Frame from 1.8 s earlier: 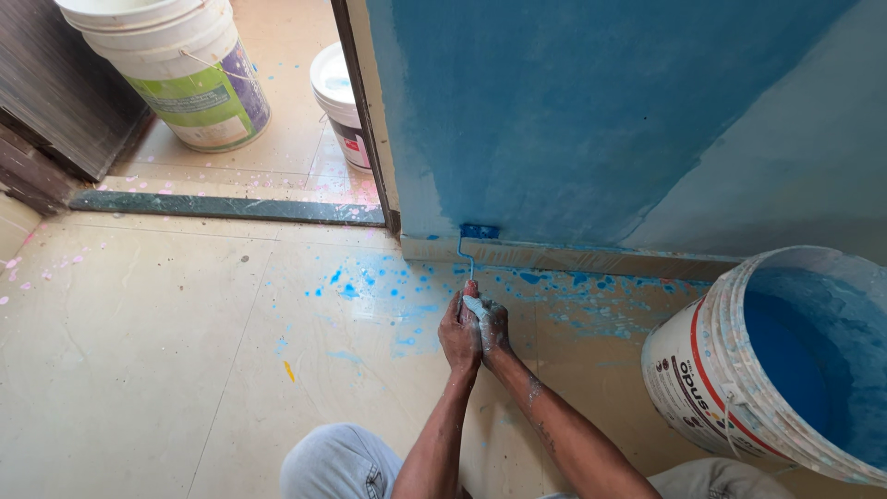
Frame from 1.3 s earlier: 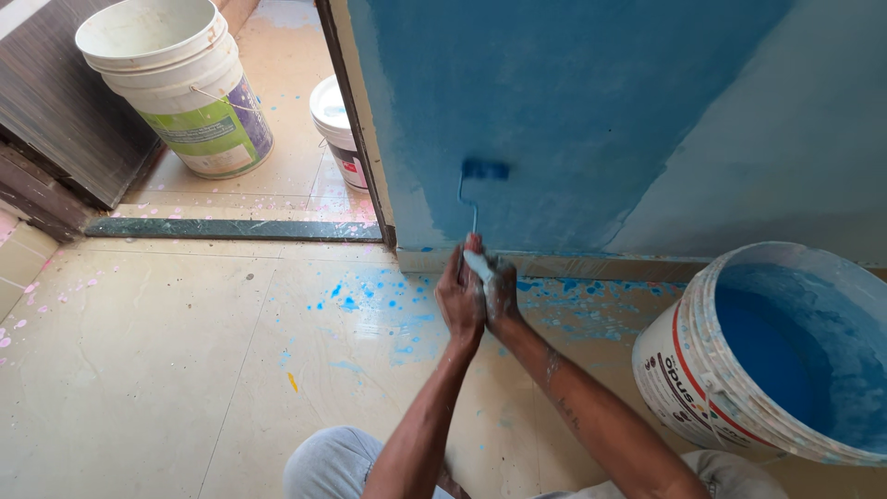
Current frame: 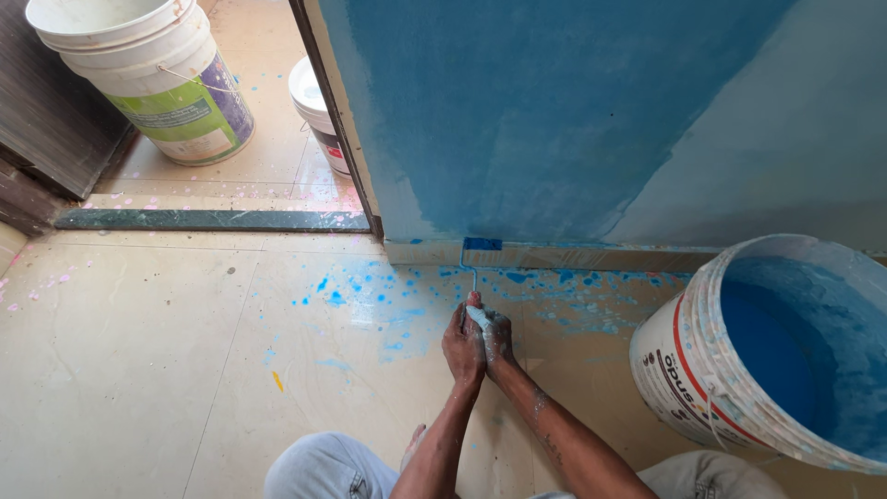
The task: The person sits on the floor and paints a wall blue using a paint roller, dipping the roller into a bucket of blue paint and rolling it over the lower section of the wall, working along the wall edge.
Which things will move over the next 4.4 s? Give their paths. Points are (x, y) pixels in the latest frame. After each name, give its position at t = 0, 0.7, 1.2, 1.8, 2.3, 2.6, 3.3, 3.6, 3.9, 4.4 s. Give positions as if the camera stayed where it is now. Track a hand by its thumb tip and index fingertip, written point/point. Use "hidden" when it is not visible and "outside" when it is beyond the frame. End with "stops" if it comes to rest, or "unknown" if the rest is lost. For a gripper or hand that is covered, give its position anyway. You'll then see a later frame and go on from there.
small blue paint roller: (474, 276) (502, 197) (529, 152) (504, 285) (513, 265) (540, 206) (569, 179) (540, 286) (546, 290) (560, 269)
left hand: (473, 311)/(464, 303) (498, 247)/(489, 228) (521, 224)/(498, 191) (504, 329)/(491, 312) (516, 311)/(501, 291) (538, 261)/(518, 239) (566, 245)/(544, 212) (542, 330)/(529, 313) (547, 329)/(538, 315) (567, 311)/(545, 295)
right hand: (471, 306)/(469, 318) (495, 244)/(492, 254) (523, 212)/(514, 222) (501, 320)/(496, 326) (511, 303)/(510, 313) (536, 255)/(532, 263) (557, 239)/(550, 242) (536, 323)/(533, 334) (544, 323)/(538, 327) (560, 305)/(557, 316)

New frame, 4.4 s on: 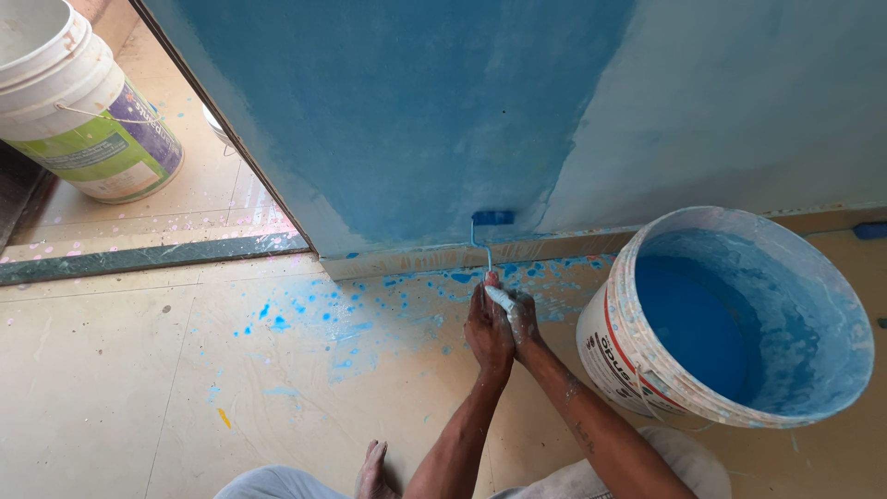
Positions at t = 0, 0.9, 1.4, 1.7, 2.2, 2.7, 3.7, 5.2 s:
small blue paint roller: (489, 256) (510, 258) (472, 250) (392, 257) (347, 265) (340, 268) (355, 268) (367, 265)
left hand: (498, 296)/(478, 283) (499, 308)/(486, 278) (447, 291)/(447, 260) (367, 297)/(367, 265) (326, 307)/(325, 277) (323, 311)/(320, 281) (332, 306)/(328, 284) (338, 302)/(335, 276)
right hand: (493, 291)/(492, 303) (500, 293)/(490, 287) (460, 268)/(448, 267) (381, 269)/(366, 274) (339, 279)/(325, 283) (333, 285)/(320, 294) (343, 285)/(330, 282) (349, 278)/(339, 273)

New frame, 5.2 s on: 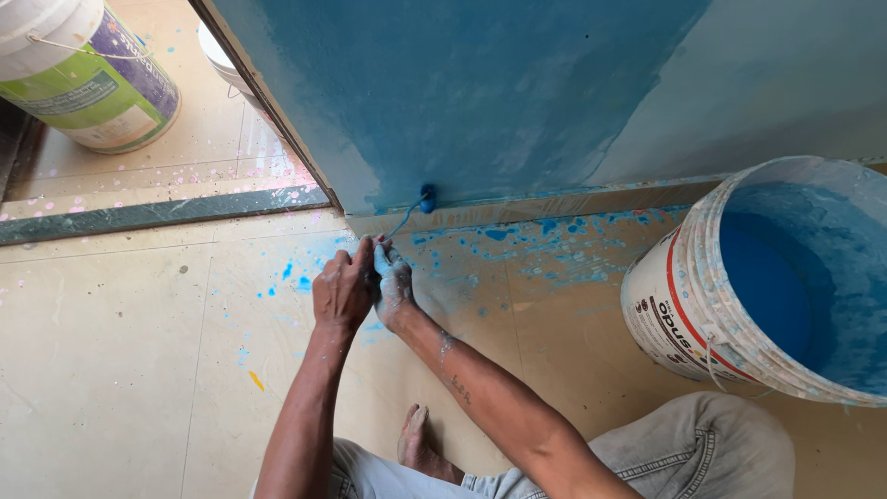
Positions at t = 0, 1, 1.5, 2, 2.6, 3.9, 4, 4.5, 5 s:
small blue paint roller: (401, 225) (478, 215) (458, 215) (542, 205) (503, 207) (495, 204) (496, 205) (527, 196) (569, 186)
left hand: (371, 265)/(368, 237) (448, 250)/(448, 218) (430, 253)/(428, 226) (507, 234)/(506, 208) (475, 243)/(471, 212) (474, 239)/(467, 215) (475, 240)/(466, 214) (502, 227)/(495, 207) (537, 215)/(535, 188)
right hand: (382, 239)/(370, 234) (459, 229)/(446, 226) (440, 231)/(425, 229) (524, 215)/(508, 205) (484, 223)/(468, 221) (474, 218)/(462, 215) (475, 219)/(464, 213) (507, 211)/(492, 208) (550, 200)/(531, 198)

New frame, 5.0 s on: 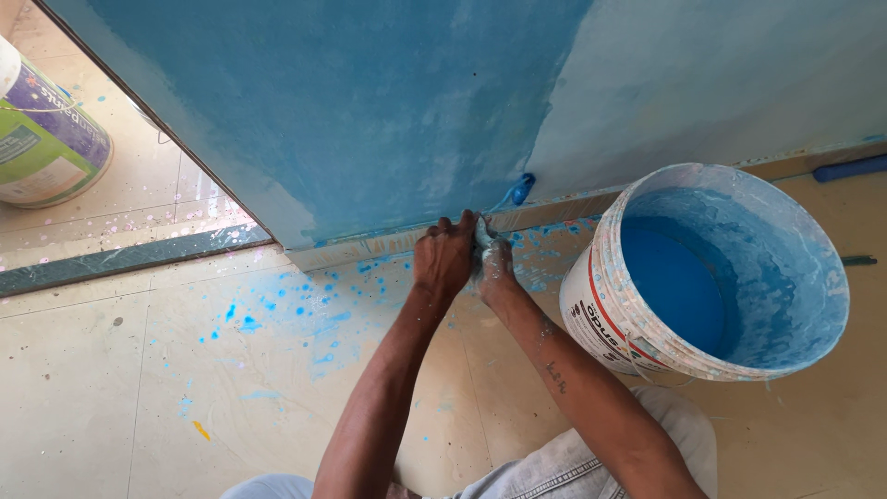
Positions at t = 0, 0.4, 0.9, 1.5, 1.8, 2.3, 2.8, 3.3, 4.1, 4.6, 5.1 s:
small blue paint roller: (498, 207) (422, 218) (466, 208) (502, 193) (430, 208) (474, 196) (479, 191) (365, 215) (383, 205) (478, 174) (441, 180)
left hand: (470, 236)/(465, 211) (403, 261)/(392, 236) (439, 243)/(434, 220) (473, 220)/(470, 199) (409, 251)/(400, 228) (450, 227)/(441, 212) (453, 227)/(444, 207) (338, 261)/(325, 232) (361, 253)/(348, 227) (452, 205)/(442, 194) (409, 221)/(404, 197)
right hand: (482, 220)/(466, 220) (405, 241)/(395, 238) (451, 225)/(436, 228) (485, 206)/(467, 209) (412, 229)/(402, 226) (455, 212)/(440, 215) (464, 210)/(449, 209) (344, 235)/(333, 233) (363, 229)/(355, 234) (461, 197)/(443, 199) (423, 204)/(409, 206)

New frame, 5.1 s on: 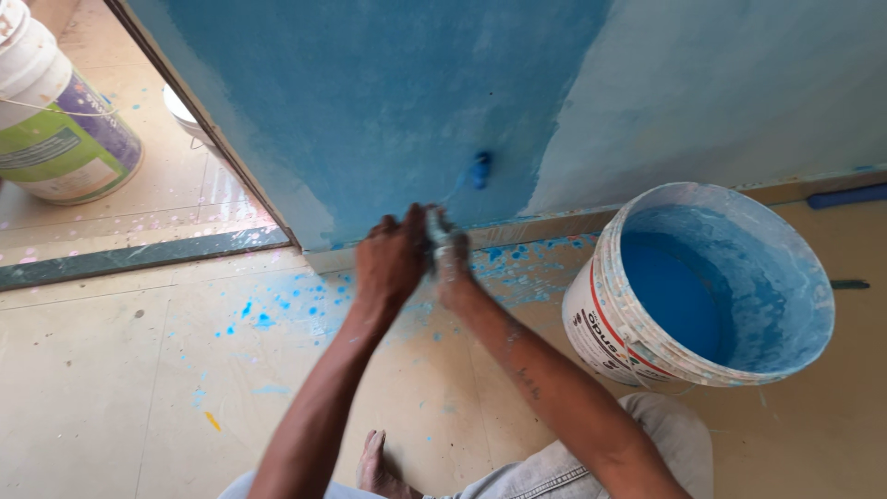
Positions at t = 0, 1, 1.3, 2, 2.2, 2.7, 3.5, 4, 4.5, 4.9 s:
small blue paint roller: (453, 193) (484, 204) (453, 234) (433, 265) (439, 249) (437, 264) (415, 267) (411, 254) (409, 218) (398, 257)
left hand: (423, 229)/(419, 206) (461, 251)/(452, 222) (445, 283)/(433, 258) (439, 303)/(435, 291) (444, 297)/(437, 283) (444, 304)/(442, 295) (419, 298)/(419, 295) (416, 296)/(415, 290) (415, 271)/(409, 257) (420, 291)/(428, 279)
right hand: (436, 214)/(422, 216) (467, 231)/(458, 229) (444, 262)/(441, 262) (431, 289)/(441, 293) (436, 281)/(445, 284) (437, 291)/(445, 296) (415, 291)/(425, 297) (414, 286)/(419, 289) (415, 259)/(420, 261) (406, 287)/(420, 286)

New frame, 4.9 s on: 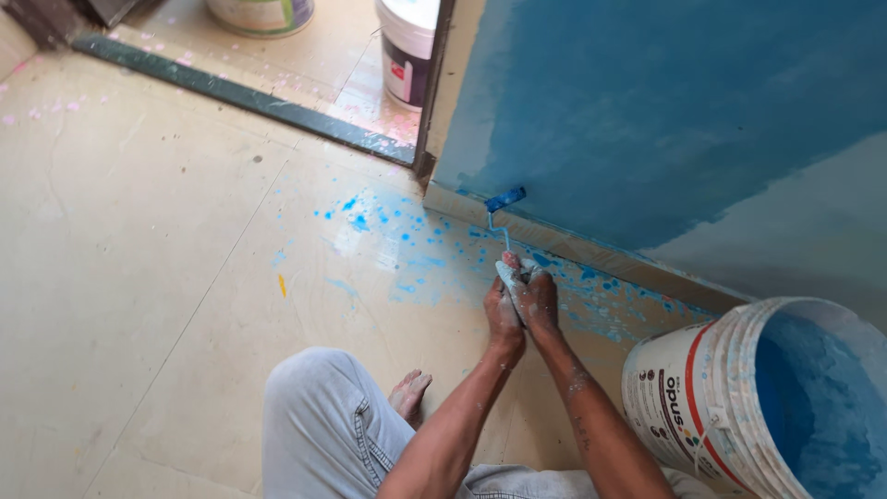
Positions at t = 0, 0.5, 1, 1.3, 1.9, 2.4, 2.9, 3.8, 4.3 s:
small blue paint roller: (506, 236) (507, 223) (481, 215) (469, 212) (460, 210) (454, 209) (453, 210) (468, 214) (471, 215)
left hand: (510, 276)/(521, 270) (519, 259)/(532, 251) (498, 247)/(512, 239) (483, 241)/(498, 232) (475, 234)/(490, 226) (473, 227)/(489, 219) (468, 238)/(486, 223) (481, 239)/(494, 235) (484, 247)/(499, 238)
right hand: (502, 266)/(510, 272) (512, 260)/(528, 239) (490, 246)/(502, 235) (477, 243)/(489, 230) (470, 245)/(486, 230) (465, 245)/(479, 235) (465, 246)/(477, 236) (475, 252)/(485, 243) (473, 246)/(485, 239)

